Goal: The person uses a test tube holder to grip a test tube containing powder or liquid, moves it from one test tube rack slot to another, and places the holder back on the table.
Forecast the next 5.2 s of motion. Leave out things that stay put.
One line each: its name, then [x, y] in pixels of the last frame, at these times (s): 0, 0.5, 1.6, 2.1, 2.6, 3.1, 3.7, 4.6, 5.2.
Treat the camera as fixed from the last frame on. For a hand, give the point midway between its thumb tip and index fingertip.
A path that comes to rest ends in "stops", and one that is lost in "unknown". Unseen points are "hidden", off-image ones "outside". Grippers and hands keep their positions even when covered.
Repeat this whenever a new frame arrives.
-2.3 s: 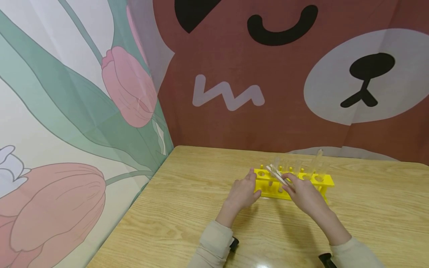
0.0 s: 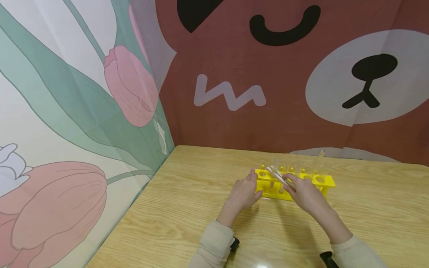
right hand: [285, 185] [285, 184] [284, 185] [284, 185] [284, 185] [284, 185] [284, 185] [289, 192] [288, 193]

